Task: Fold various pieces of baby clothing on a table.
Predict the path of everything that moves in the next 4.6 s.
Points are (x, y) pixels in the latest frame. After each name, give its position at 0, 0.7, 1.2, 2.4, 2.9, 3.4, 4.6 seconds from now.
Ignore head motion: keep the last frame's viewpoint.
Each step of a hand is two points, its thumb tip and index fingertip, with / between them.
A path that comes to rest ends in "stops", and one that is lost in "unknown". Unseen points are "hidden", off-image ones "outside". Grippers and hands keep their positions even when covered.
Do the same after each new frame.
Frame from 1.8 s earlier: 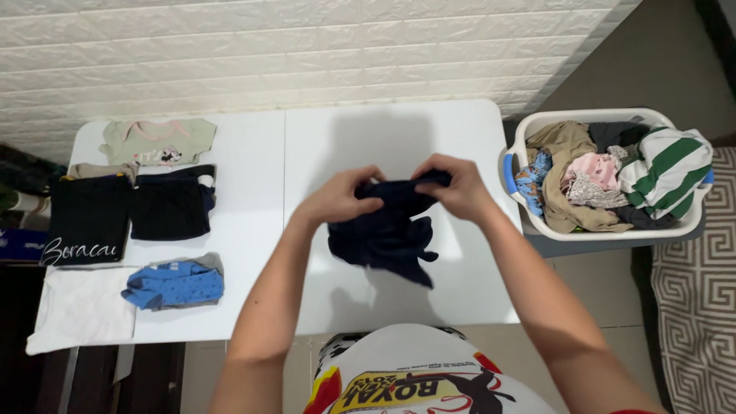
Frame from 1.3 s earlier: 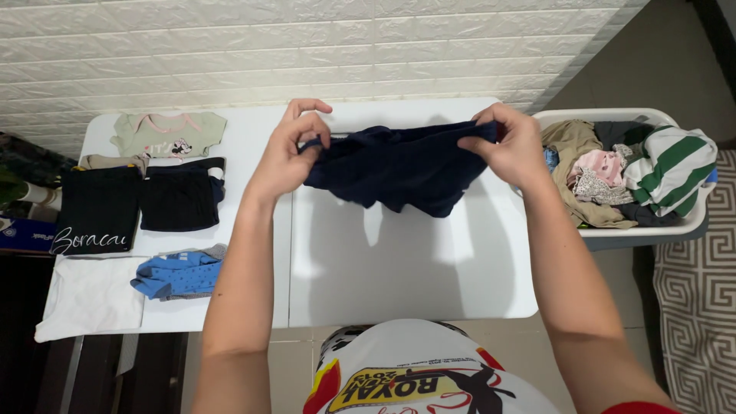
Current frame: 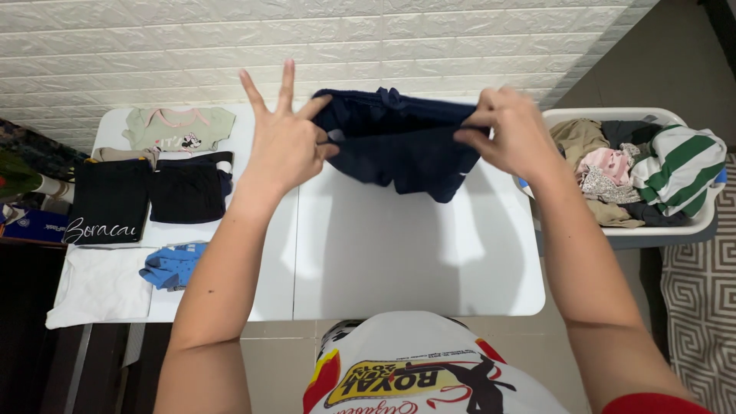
navy blue shorts: (397, 144) (384, 120) (405, 199) (410, 226) (409, 233) (425, 228) (394, 218)
left hand: (333, 149)/(321, 146) (334, 194)/(330, 194) (344, 224)/(339, 218) (374, 212)/(350, 243) (408, 197)/(399, 199) (411, 239)/(411, 239) (371, 150)/(379, 153)
right hand: (459, 138)/(466, 128) (445, 170)/(454, 160) (449, 185)/(457, 170) (459, 205)/(451, 189) (464, 225)/(451, 217) (467, 209)/(455, 205) (493, 91)/(485, 112)

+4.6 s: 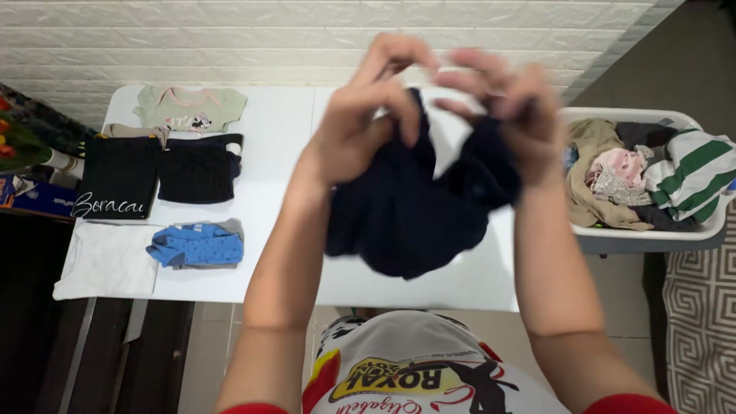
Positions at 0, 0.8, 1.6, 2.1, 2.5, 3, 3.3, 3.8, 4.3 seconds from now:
navy blue shorts: (412, 205) (402, 154) (382, 202) (383, 208) (386, 202) (383, 213) (373, 210) (249, 200) (195, 183)
left hand: (392, 135)/(401, 138) (395, 171)/(393, 135) (370, 264)/(381, 241) (375, 208)/(369, 202) (370, 189)/(363, 183) (368, 197)/(348, 208) (354, 208)/(347, 210) (220, 195)/(229, 192) (159, 177)/(139, 171)
right hand: (524, 80)/(512, 102) (428, 144)/(428, 92) (432, 253)/(414, 235) (395, 200)/(403, 194) (398, 185)/(398, 181) (394, 202)/(401, 206) (381, 200)/(379, 194) (255, 193)/(253, 178) (212, 180)/(214, 169)

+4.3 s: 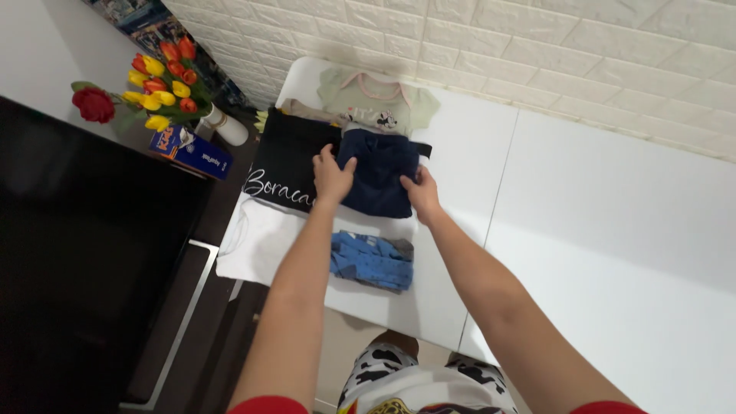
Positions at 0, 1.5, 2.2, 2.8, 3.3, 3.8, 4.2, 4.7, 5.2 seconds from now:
navy blue shorts: (378, 173) (398, 159) stops
leopard print baby leggings: outside outside outside outside (689, 260) outside outside outside (723, 278)
left hand: (357, 159)/(337, 146) (701, 324)/(714, 328) outside outside (658, 238)/(665, 250) outside outside outside outside
right hand: (401, 177)/(405, 165) outside outside outside outside outside outside outside outside

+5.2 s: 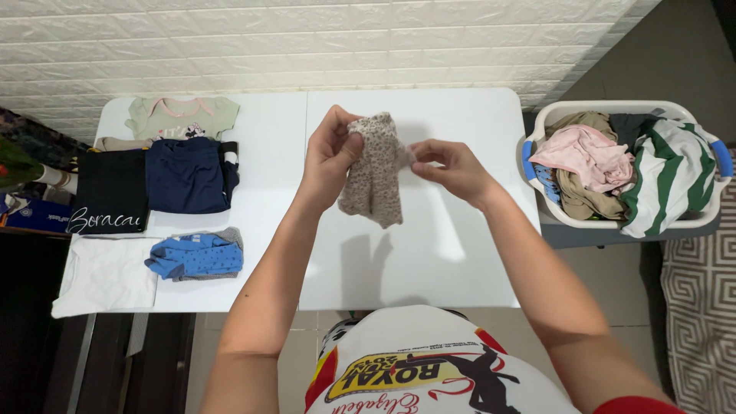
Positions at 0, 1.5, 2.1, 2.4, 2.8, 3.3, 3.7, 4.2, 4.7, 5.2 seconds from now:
leopard print baby leggings: (373, 170) (401, 153) (406, 191) (392, 182) (395, 172) (397, 170) (348, 193) (357, 218) (367, 194) (382, 214)
left hand: (363, 135)/(364, 130) (352, 151)/(342, 142) (328, 194)/(320, 174) (346, 145)/(347, 129) (393, 162)/(402, 111) (397, 145)/(396, 136) (293, 147)/(295, 146) (362, 207)/(368, 192) (299, 193)/(308, 187) (289, 243)/(301, 234)
right hand: (414, 174)/(411, 157) (460, 141)/(466, 126) (485, 182)/(501, 166) (432, 138)/(442, 140) (411, 157)/(431, 150) (397, 208)/(392, 178) (416, 221)/(429, 224) (388, 240)/(377, 180) (419, 207)/(420, 194) (437, 255)/(436, 250)

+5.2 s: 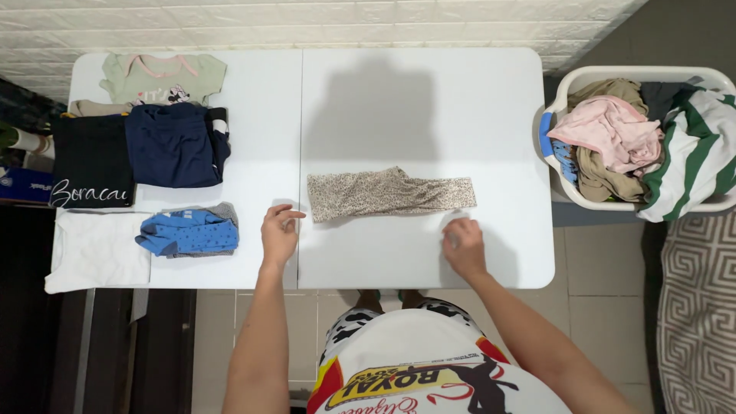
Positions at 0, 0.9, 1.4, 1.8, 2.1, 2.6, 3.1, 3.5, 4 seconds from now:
leopard print baby leggings: (389, 193) (399, 190) (395, 193) (390, 195) (412, 192) (399, 187) (410, 190) (417, 196) (410, 195)
left hand: (290, 224)/(302, 215) (340, 206)/(338, 178) (334, 214)/(335, 177) (351, 211)/(324, 178) (366, 216)/(331, 179) (409, 191)/(389, 178) (458, 188)/(459, 183) (417, 191)/(428, 181) (410, 185)/(413, 187)
right hand: (445, 238)/(445, 234) (492, 175)/(494, 176) (478, 187)/(484, 186) (451, 200)/(472, 196) (475, 189)/(486, 185) (427, 221)/(431, 207) (476, 203)/(491, 197) (449, 199)/(446, 193) (421, 208)/(425, 204)

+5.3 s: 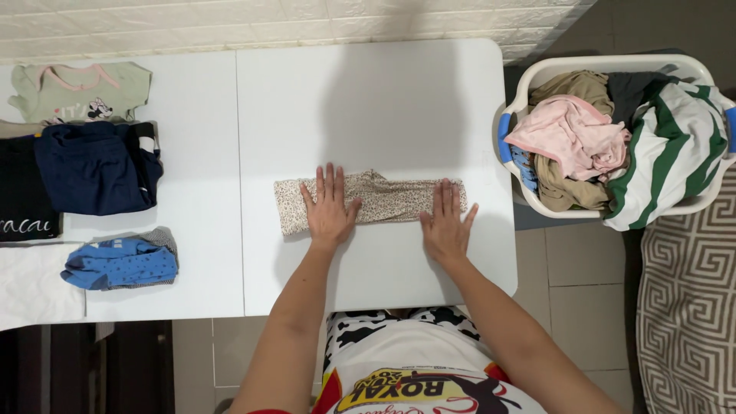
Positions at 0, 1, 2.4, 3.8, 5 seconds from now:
leopard print baby leggings: (373, 199) (346, 198) (356, 202) (349, 200) (185, 259)
left hand: (361, 197)/(339, 167) (369, 181)/(371, 191) (356, 200)/(357, 192) (354, 217)/(343, 187) (164, 263)/(151, 252)
right hand: (422, 210)/(439, 182) (369, 227)/(374, 212) (365, 222)/(367, 216) (351, 211)/(352, 179) (199, 268)/(203, 246)

